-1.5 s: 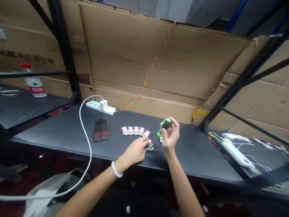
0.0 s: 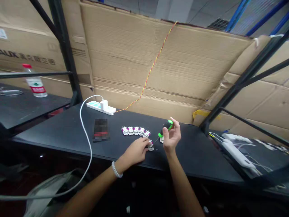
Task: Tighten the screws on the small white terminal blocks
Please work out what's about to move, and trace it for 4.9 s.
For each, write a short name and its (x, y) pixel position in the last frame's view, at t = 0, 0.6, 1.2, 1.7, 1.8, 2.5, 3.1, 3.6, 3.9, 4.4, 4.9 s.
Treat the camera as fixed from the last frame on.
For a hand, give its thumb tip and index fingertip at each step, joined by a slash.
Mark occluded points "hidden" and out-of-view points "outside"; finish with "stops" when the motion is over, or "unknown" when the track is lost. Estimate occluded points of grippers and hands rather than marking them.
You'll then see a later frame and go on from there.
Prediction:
green and black screwdriver: (164, 130) (164, 130) (165, 131) (172, 130) (175, 131) (172, 131) (180, 132) (204, 149) (211, 152) (218, 153) (221, 154)
left hand: (147, 149)/(152, 147) (147, 149)/(153, 147) (147, 149)/(153, 147) (147, 149)/(152, 148) (146, 149)/(152, 146) (145, 155)/(159, 152) (145, 156)/(158, 153) (151, 152)/(159, 150) (152, 152)/(159, 152) (155, 147)/(158, 150) (154, 140)/(158, 142)
right hand: (165, 127)/(169, 119) (169, 127)/(171, 118) (166, 127)/(171, 118) (173, 125)/(180, 120) (175, 124)/(183, 120) (172, 123)/(181, 121) (180, 124)/(189, 123) (205, 140)/(217, 140) (210, 142)/(225, 142) (219, 144)/(233, 144) (222, 144)/(236, 144)

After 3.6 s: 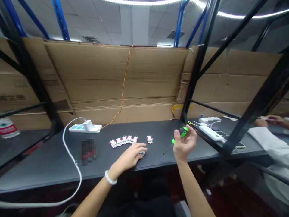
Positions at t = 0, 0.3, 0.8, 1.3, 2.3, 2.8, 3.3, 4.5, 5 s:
green and black screwdriver: (177, 137) (181, 138) (185, 137) (187, 137) (186, 138) (179, 134) (157, 136) (152, 141) (146, 142)
small white and pink terminal block: (142, 153) (143, 152) hidden hidden (144, 140) stops
small white and pink terminal block: (135, 140) (135, 140) hidden hidden hidden (135, 146) (141, 158) stops
left hand: (141, 155)/(148, 151) (142, 155)/(149, 153) (144, 150)/(148, 152) (144, 144)/(147, 144) (144, 145)/(148, 137) (133, 148)/(137, 145) (141, 161)/(144, 155) stops
right hand: (175, 130)/(185, 127) (178, 131)/(188, 127) (183, 130)/(193, 127) (185, 130)/(194, 126) (184, 130)/(194, 127) (176, 131)/(181, 126) (159, 134)/(161, 124) (152, 140)/(155, 130) (147, 142)/(147, 133)

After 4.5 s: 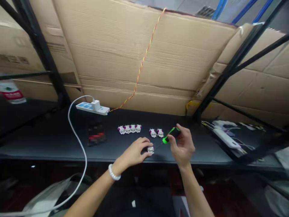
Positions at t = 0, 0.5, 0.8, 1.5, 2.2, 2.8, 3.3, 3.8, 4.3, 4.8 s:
right hand: (168, 135)/(175, 126) (164, 137)/(166, 127) (167, 135)/(169, 126) (170, 132)/(170, 120) (171, 133)/(172, 119) (171, 133)/(173, 119) (170, 133)/(172, 120) (168, 133)/(172, 121) (167, 133)/(172, 121) (170, 133)/(174, 119)

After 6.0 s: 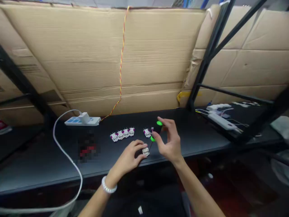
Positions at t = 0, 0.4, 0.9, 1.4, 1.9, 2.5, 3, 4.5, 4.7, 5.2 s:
right hand: (154, 132)/(158, 118) (155, 132)/(158, 118) (155, 132)/(158, 118) (157, 132)/(159, 116) (156, 132)/(158, 119) (156, 133)/(158, 118) (159, 132)/(159, 117) (160, 131)/(160, 116) (156, 132)/(158, 119) (159, 132)/(159, 118)

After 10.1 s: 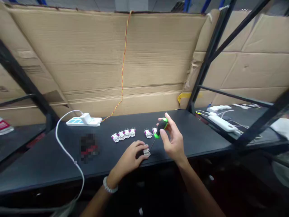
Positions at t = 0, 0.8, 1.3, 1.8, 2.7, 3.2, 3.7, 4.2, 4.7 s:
green and black screwdriver: (159, 131) (161, 130) (163, 128) (164, 128) (156, 134) (155, 135) (151, 135) (153, 138) (151, 136)
right hand: (161, 130)/(165, 114) (163, 129)/(167, 114) (162, 128)/(166, 115) (163, 127)/(167, 115) (156, 132)/(157, 119) (154, 134)/(156, 119) (156, 135)/(154, 120) (152, 135)/(152, 125) (153, 136)/(149, 125)

